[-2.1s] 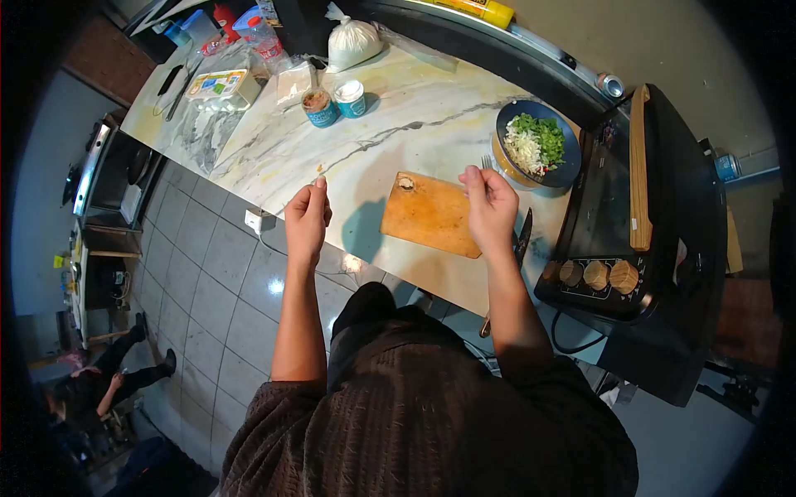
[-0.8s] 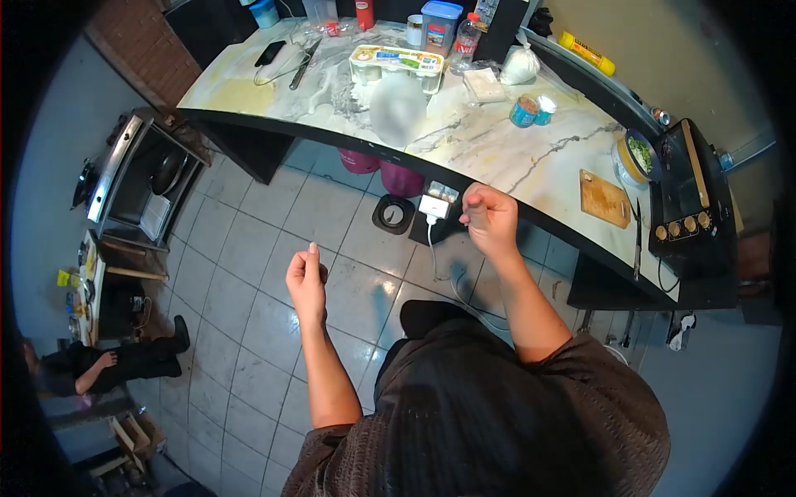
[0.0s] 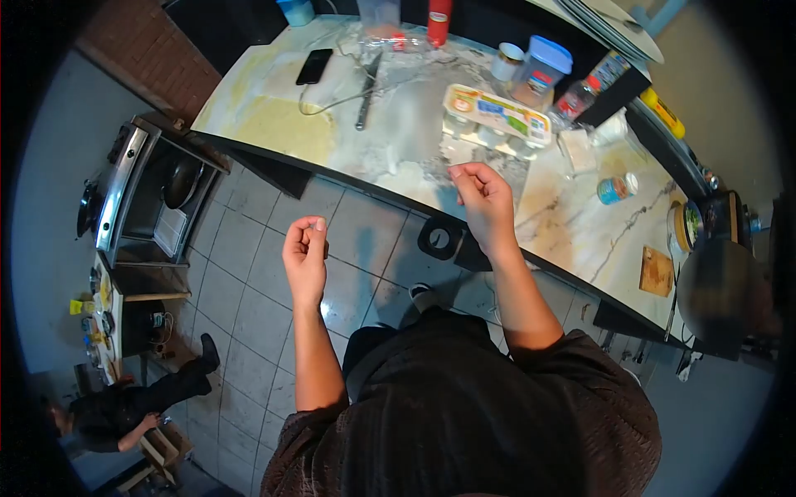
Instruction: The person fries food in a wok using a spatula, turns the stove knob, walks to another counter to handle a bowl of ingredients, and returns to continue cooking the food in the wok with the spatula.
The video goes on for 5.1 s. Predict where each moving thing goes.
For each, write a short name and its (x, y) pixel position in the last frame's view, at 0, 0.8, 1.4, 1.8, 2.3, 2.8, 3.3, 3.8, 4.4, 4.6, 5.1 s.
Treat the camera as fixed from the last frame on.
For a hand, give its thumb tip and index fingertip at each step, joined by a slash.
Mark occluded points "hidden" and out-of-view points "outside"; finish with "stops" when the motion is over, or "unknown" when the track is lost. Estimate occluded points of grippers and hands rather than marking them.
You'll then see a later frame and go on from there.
left hand: (321, 222)/(323, 223) (139, 219)/(143, 219) (98, 214)/(100, 214) (79, 246)/(81, 246) (73, 252)/(75, 252) (71, 246)/(73, 246) stops
right hand: (454, 171)/(452, 175) (166, 177)/(170, 176) (111, 160)/(114, 160) (91, 193)/(94, 193) (85, 202)/(87, 195) (91, 201)/(90, 195) (77, 199)/(78, 194) (76, 204)/(76, 200) (74, 196)/(76, 192) (75, 197)/(78, 194) (77, 191)/(78, 189)

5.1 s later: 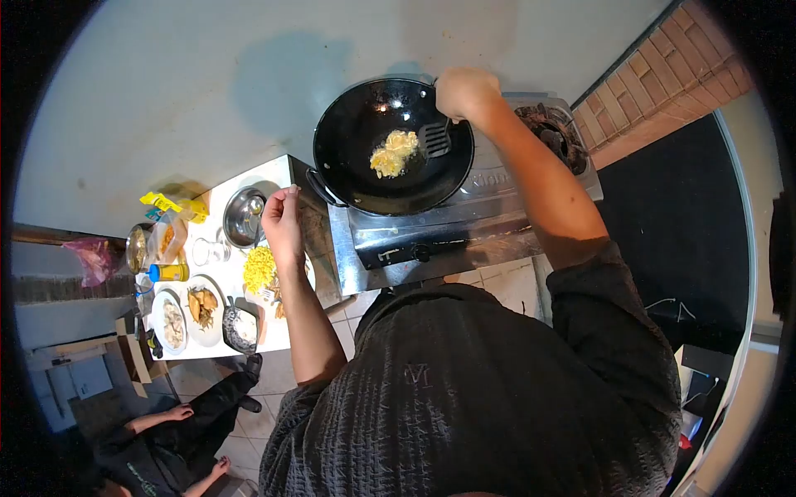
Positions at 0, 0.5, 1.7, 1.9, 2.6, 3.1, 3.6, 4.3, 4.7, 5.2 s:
slotted metal spatula: (443, 128) (427, 134) (411, 132) (415, 127) (375, 147) (422, 122) (437, 118) (437, 133) (435, 124) (439, 147)
golden corn fritter: (402, 143) (387, 139) (374, 150) (377, 143) (363, 158) (383, 153) stops
golden corn fritter: (387, 162) (387, 162) (387, 162) (387, 162) (387, 162) (387, 162) (387, 162) (408, 160) (403, 150) (411, 166)
right hand: (457, 105)/(458, 102) (460, 115)/(460, 123) (438, 99)/(450, 114) (443, 96)/(455, 112) (409, 181)/(403, 161) (447, 136)/(452, 134) (459, 97)/(460, 98) (452, 95)/(467, 96) (473, 106)/(476, 109) (500, 158)/(494, 147)

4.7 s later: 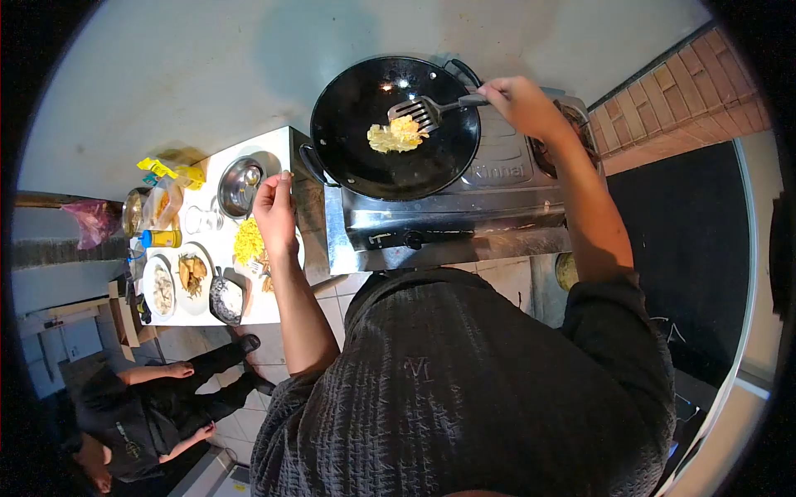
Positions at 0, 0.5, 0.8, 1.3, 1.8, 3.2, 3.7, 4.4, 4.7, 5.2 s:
slotted metal spatula: (442, 108) (442, 133) (445, 137) (442, 103) (398, 122) (431, 124) (429, 127) (423, 124) (420, 122) (434, 121)
golden corn fritter: (405, 132) (412, 149) (415, 162) (404, 149) stops
left hand: (284, 174)/(289, 179) (288, 165)/(291, 173) (290, 169)/(294, 172) (286, 177)/(291, 181) (283, 183)/(289, 187) (293, 169)/(297, 173) (299, 167)/(303, 170) (293, 177)/(298, 181) (292, 184)/(296, 190) (305, 193)/(310, 197)
right hand: (483, 94)/(486, 97) (504, 152)/(500, 140) (512, 159)/(505, 148) (478, 108)/(479, 111) (434, 131)/(435, 124) (479, 154)/(481, 143) (479, 160)/(481, 149) (478, 153)/(477, 143) (479, 149)/(478, 139) (497, 166)/(494, 149)

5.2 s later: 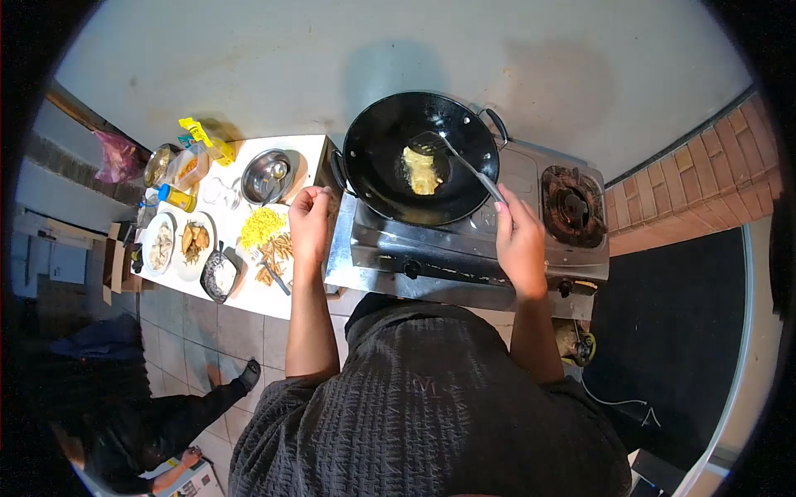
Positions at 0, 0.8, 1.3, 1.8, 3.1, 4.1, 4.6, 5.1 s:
slotted metal spatula: (456, 154) (468, 182) (477, 184) (484, 184) (609, 279) (622, 295) (619, 288) (616, 290)
left hand: (325, 190)/(328, 196) (332, 189)/(337, 195) (341, 192)/(345, 197) (351, 191)/(353, 197) (522, 207)/(517, 212) (558, 218)/(553, 219) (553, 213)/(547, 218) (549, 215)/(544, 218)
right hand: (503, 207)/(504, 191) (507, 233)/(507, 212) (516, 236)/(516, 216) (523, 236)/(523, 217) (612, 342)/(603, 326) (623, 354)/(616, 338) stops

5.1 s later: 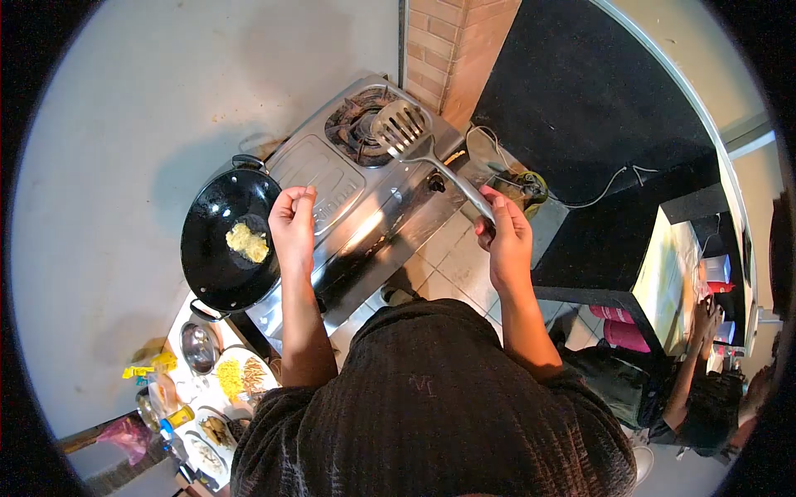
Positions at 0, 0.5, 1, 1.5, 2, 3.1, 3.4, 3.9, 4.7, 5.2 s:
slotted metal spatula: (434, 160) (428, 169) (394, 172) (393, 168) (391, 169) (324, 177) (262, 188) (225, 215) (222, 233) (235, 236)
left hand: (310, 189)/(312, 194) (308, 200)/(309, 207) (298, 221)/(301, 228) (275, 217)/(279, 224) (283, 214)/(283, 221) (220, 264)/(226, 266) (208, 312)/(213, 315) (202, 347)/(207, 349) (194, 324)/(198, 325) (194, 322)/(199, 325)
right hand: (499, 199)/(482, 192) (498, 206)/(480, 201) (467, 199)/(447, 197) (462, 196)/(444, 193) (461, 198)/(443, 194) (392, 186)/(378, 187) (322, 182)/(314, 179) (237, 205)/(245, 199) (247, 230)/(246, 221) (254, 231)/(257, 222)

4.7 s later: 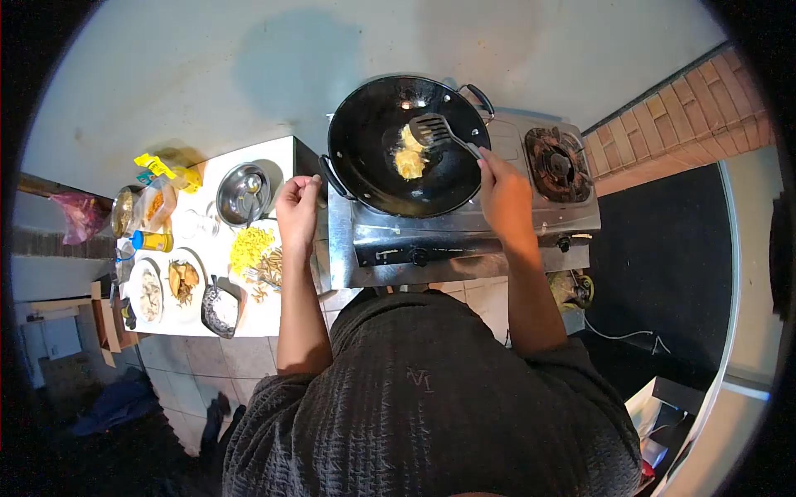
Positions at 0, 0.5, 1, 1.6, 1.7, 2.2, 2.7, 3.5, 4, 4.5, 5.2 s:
slotted metal spatula: (451, 138) (461, 152) (445, 167) (451, 151) (457, 145) (472, 133) (449, 136) (433, 140) (434, 129) (453, 138) (442, 140)
golden corn fritter: (413, 137) (411, 142) (418, 153) (428, 142) (422, 139) (422, 145) (399, 143) (393, 152) (405, 155) stops
golden corn fritter: (409, 163) (409, 163) (409, 163) (409, 163) (409, 163) (409, 163) (409, 163) (409, 163) (409, 163) (409, 163) (426, 141)
left hand: (316, 178)/(317, 183) (317, 177)/(317, 183) (314, 186)/(316, 192) (314, 194)/(316, 199) (314, 193)/(316, 198) (313, 192)/(316, 196) (306, 197)/(308, 201) (311, 192)/(312, 195) stops
right hand: (485, 163)/(484, 154) (490, 170)/(491, 164) (488, 178)/(482, 178) (486, 165)/(482, 163) (491, 163)/(489, 159) (492, 120)/(494, 124) (481, 114)/(480, 113) (471, 106)/(476, 113) (478, 95)/(481, 102) (484, 105)/(490, 108) (461, 143)/(464, 151)

